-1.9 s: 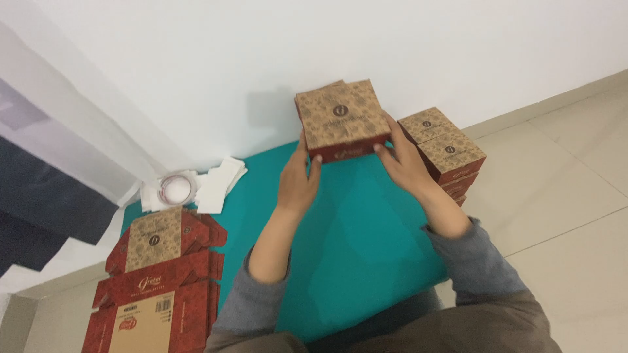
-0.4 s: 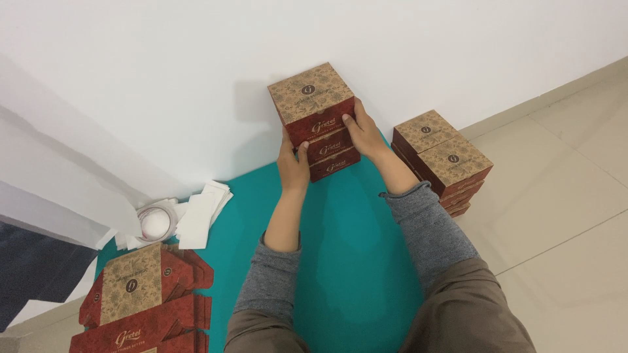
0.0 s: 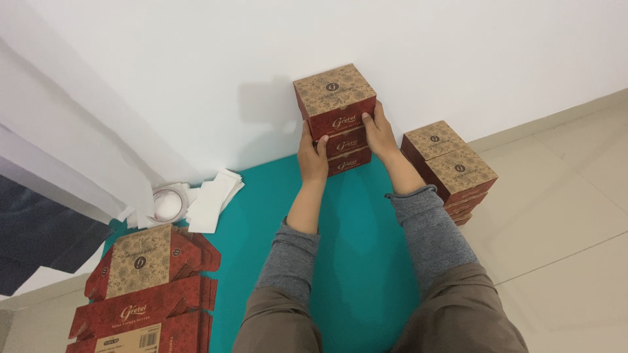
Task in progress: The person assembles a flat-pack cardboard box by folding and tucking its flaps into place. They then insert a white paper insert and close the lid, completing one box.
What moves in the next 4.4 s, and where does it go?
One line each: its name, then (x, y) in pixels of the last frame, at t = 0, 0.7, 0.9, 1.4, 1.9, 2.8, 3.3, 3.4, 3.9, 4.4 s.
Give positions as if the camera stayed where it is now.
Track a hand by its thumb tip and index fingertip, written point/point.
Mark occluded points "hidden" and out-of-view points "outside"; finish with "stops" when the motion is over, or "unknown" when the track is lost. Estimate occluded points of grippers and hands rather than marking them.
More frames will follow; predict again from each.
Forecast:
assembled red and tan box: (335, 100) (324, 111) stops
flat cardboard box blank: (136, 314) (136, 314) (136, 314) (136, 314) (135, 321) (135, 309) (261, 248) (275, 266) (282, 252) (280, 248)
left hand: (324, 135)/(304, 122) (261, 329)/(263, 289) outside outside outside outside (165, 330)/(168, 320) (185, 328)/(185, 319) outside/(215, 343) outside/(280, 324)
right hand: (366, 111)/(367, 94) (368, 207)/(362, 177) (354, 297)/(338, 272) (306, 349)/(296, 322) (306, 350)/(298, 323) (304, 347)/(293, 325) (338, 321)/(347, 272) (339, 321)/(335, 282) (346, 296)/(337, 276) (343, 319)/(347, 288)

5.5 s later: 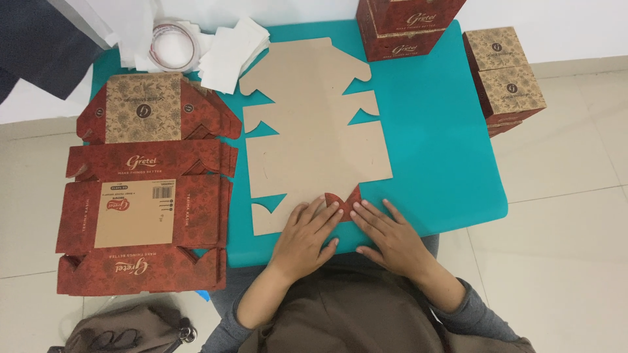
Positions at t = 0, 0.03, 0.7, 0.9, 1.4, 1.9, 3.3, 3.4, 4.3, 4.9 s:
flat cardboard box blank: (313, 135) (313, 136) (314, 135) (314, 136) (312, 136) (313, 136) (317, 138) (317, 138) (318, 153) (317, 152)
left hand: (337, 242)/(343, 213) (337, 241)/(343, 213) (336, 239)/(341, 213) (333, 238)/(336, 209) (330, 233)/(327, 198) (329, 232)/(329, 203) (317, 228)/(300, 190) (322, 236)/(308, 195) (297, 260)/(295, 234) (283, 202)/(273, 187)
right hand: (355, 249)/(348, 214) (354, 246)/(349, 210) (354, 254)/(351, 216) (340, 225)/(345, 198) (358, 222)/(376, 195) (373, 213)/(372, 192) (326, 255)/(318, 221) (327, 255)/(319, 220) (369, 249)/(367, 217) (370, 186)/(373, 172)

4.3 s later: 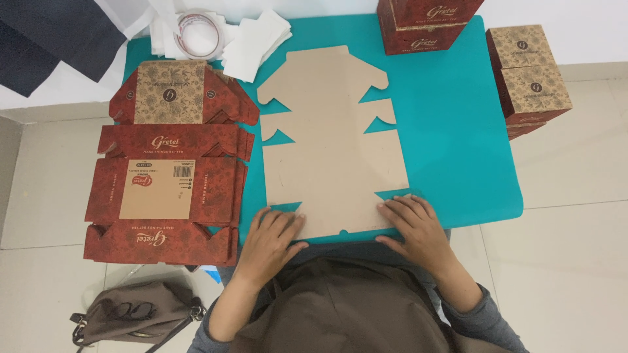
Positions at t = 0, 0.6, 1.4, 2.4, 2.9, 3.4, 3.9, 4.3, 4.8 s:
left hand: (305, 244)/(305, 218) (295, 187)/(286, 172) (312, 227)/(305, 195) (318, 224)/(323, 219) (316, 231)/(323, 224) (348, 222)/(346, 190) (350, 222)/(344, 190) (350, 222)/(337, 184) (349, 224)/(328, 179)
right hand: (377, 238)/(377, 207) (381, 176)/(385, 162) (359, 227)/(373, 185) (374, 221)/(366, 216) (399, 199)/(401, 177) (354, 231)/(345, 195) (349, 176)/(348, 138) (351, 243)/(347, 196) (367, 219)/(380, 185)

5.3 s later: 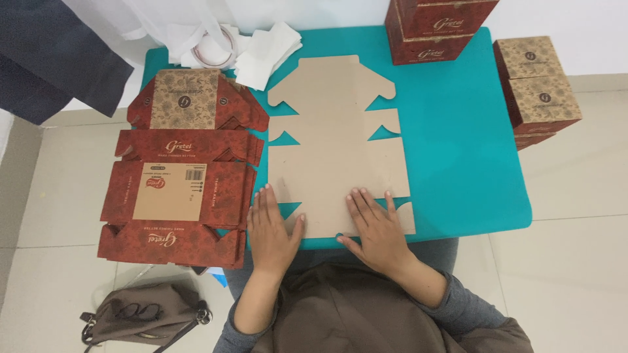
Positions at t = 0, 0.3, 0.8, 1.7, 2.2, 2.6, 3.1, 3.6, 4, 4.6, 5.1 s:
flat cardboard box blank: (336, 144) (337, 144) (342, 144) (347, 146) (338, 145) (338, 146) (345, 152) (343, 165) (359, 168) (359, 163) (348, 157)
left hand: (301, 219)/(268, 186) (301, 212)/(274, 177) (329, 220)/(328, 189) (320, 200)/(303, 163) (293, 203)/(289, 185) (334, 242)/(325, 208) (312, 229)/(317, 223) (271, 222)/(281, 218) (288, 217)/(297, 211) (286, 202)/(275, 178) (328, 237)/(330, 217)
right hand: (338, 237)/(347, 200) (340, 238)/(347, 199) (328, 238)/(334, 195) (366, 235)/(370, 194) (378, 242)/(390, 191) (383, 240)/(383, 202) (365, 253)/(371, 223) (420, 177)/(423, 151) (447, 172)/(436, 160) (395, 221)/(396, 222) (461, 176)/(464, 164)

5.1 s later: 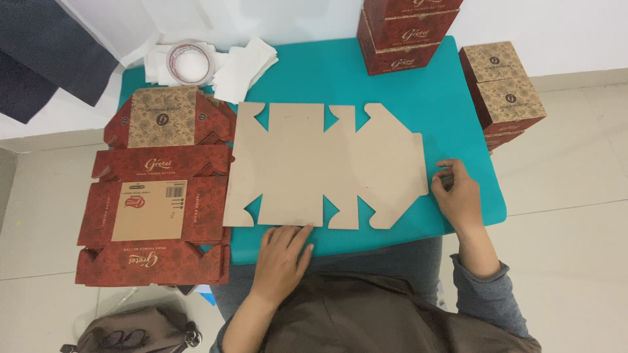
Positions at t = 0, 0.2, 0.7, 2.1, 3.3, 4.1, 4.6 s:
flat cardboard box blank: (322, 166) (321, 160) (330, 163) (271, 168) (310, 165) stops
left hand: (311, 246)/(312, 226) (310, 237)/(309, 217) (287, 194)/(289, 175) (243, 266)/(352, 267) (301, 204)/(319, 190) (360, 264)/(356, 215) (370, 252)/(373, 222)
right hand: (436, 177)/(438, 166) (423, 177)/(425, 162) (415, 238)/(414, 224) (345, 291)/(324, 259) (377, 176)/(379, 154) (377, 179)/(379, 153) (364, 173)/(360, 137)

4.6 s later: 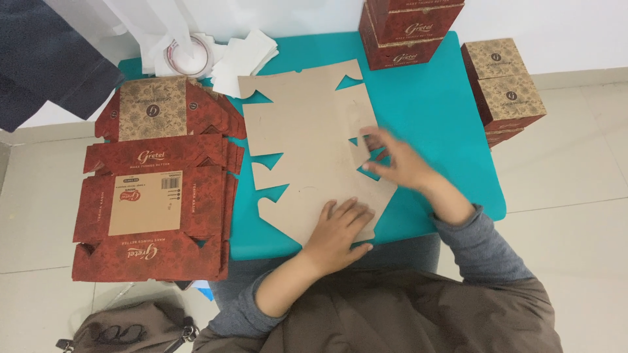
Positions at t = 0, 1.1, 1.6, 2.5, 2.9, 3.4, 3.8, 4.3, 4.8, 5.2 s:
flat cardboard box blank: (312, 155) (292, 150) (297, 149) (296, 145) (295, 151) (309, 151) (304, 149) (301, 146) (298, 143) (297, 151)
left hand: (370, 246)/(373, 216) (345, 207)/(323, 166) (343, 208)/(336, 183) (338, 211)/(349, 196) (335, 206)/(341, 188) (317, 242)/(318, 213) (318, 251)/(317, 231) (311, 237)/(317, 226) (313, 256)/(316, 228) (286, 237)/(280, 213)
right hand: (365, 166)/(362, 130) (345, 208)/(346, 174) (382, 197)/(397, 178) (345, 218)/(348, 178) (354, 233)/(361, 206) (366, 234)/(375, 204) (371, 240)/(378, 209) (357, 225)/(356, 217) (346, 258)/(339, 226) (341, 244)/(337, 223)

